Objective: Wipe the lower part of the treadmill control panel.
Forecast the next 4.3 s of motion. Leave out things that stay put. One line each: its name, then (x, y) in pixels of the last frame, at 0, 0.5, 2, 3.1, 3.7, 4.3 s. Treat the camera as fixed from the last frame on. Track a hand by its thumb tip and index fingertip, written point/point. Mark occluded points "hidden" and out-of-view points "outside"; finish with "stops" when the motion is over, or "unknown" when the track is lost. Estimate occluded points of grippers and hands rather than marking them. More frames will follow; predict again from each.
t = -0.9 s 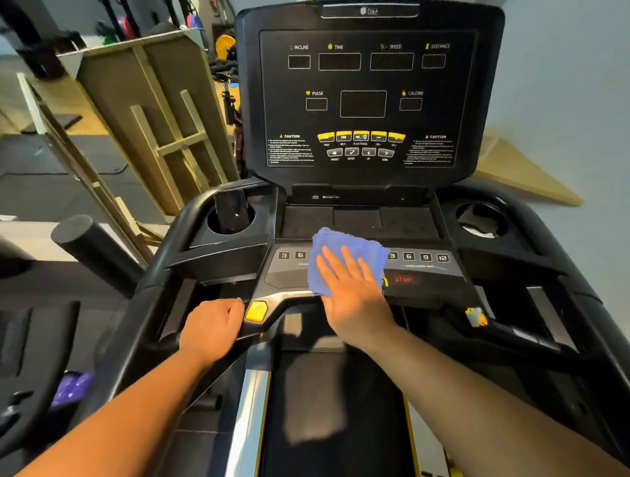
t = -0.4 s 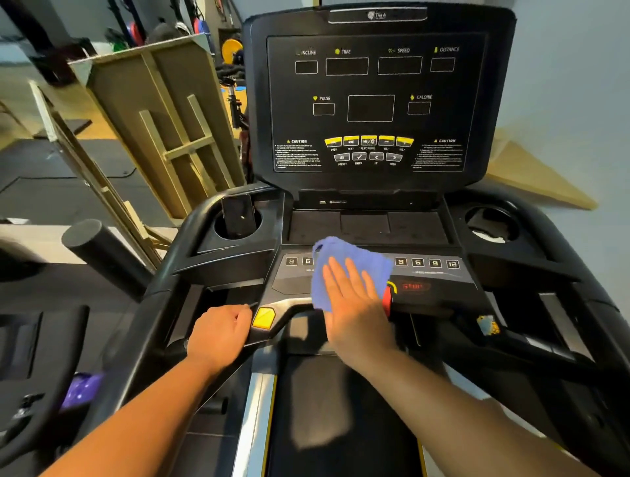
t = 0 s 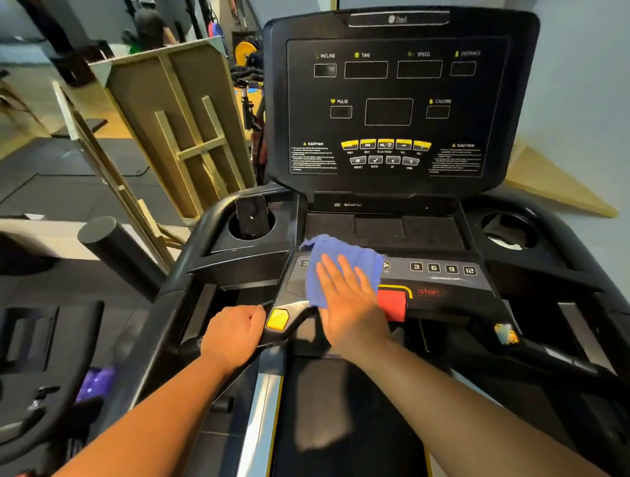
blue towel: (344, 269) (356, 279) (341, 280) (327, 288) (341, 262) (386, 280)
right hand: (327, 303)/(323, 270) (334, 316)/(333, 276) (350, 313)/(330, 285) (320, 331)/(306, 298) (322, 290)/(321, 259) (379, 317)/(365, 282)

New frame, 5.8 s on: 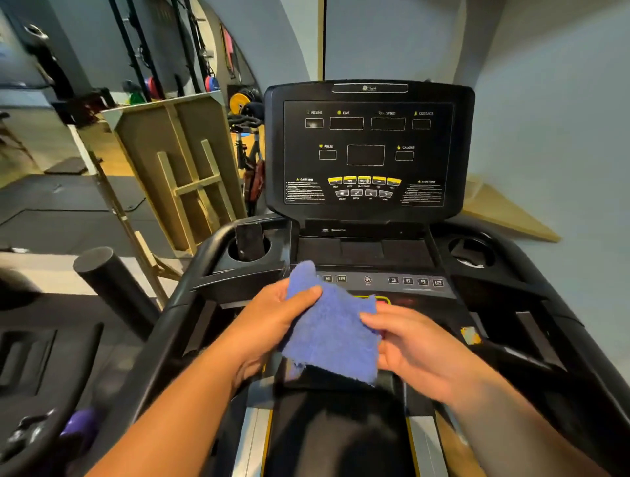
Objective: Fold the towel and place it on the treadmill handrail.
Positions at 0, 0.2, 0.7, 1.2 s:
blue towel: (332, 326) (315, 337) (251, 364) (221, 346)
left hand: (320, 286)/(327, 294) (293, 321)/(300, 309) (230, 344)/(236, 332) (218, 317)/(223, 312)
right hand: (359, 316)/(340, 310) (340, 335)/(324, 318) (295, 362)/(269, 355) (234, 381)/(227, 352)

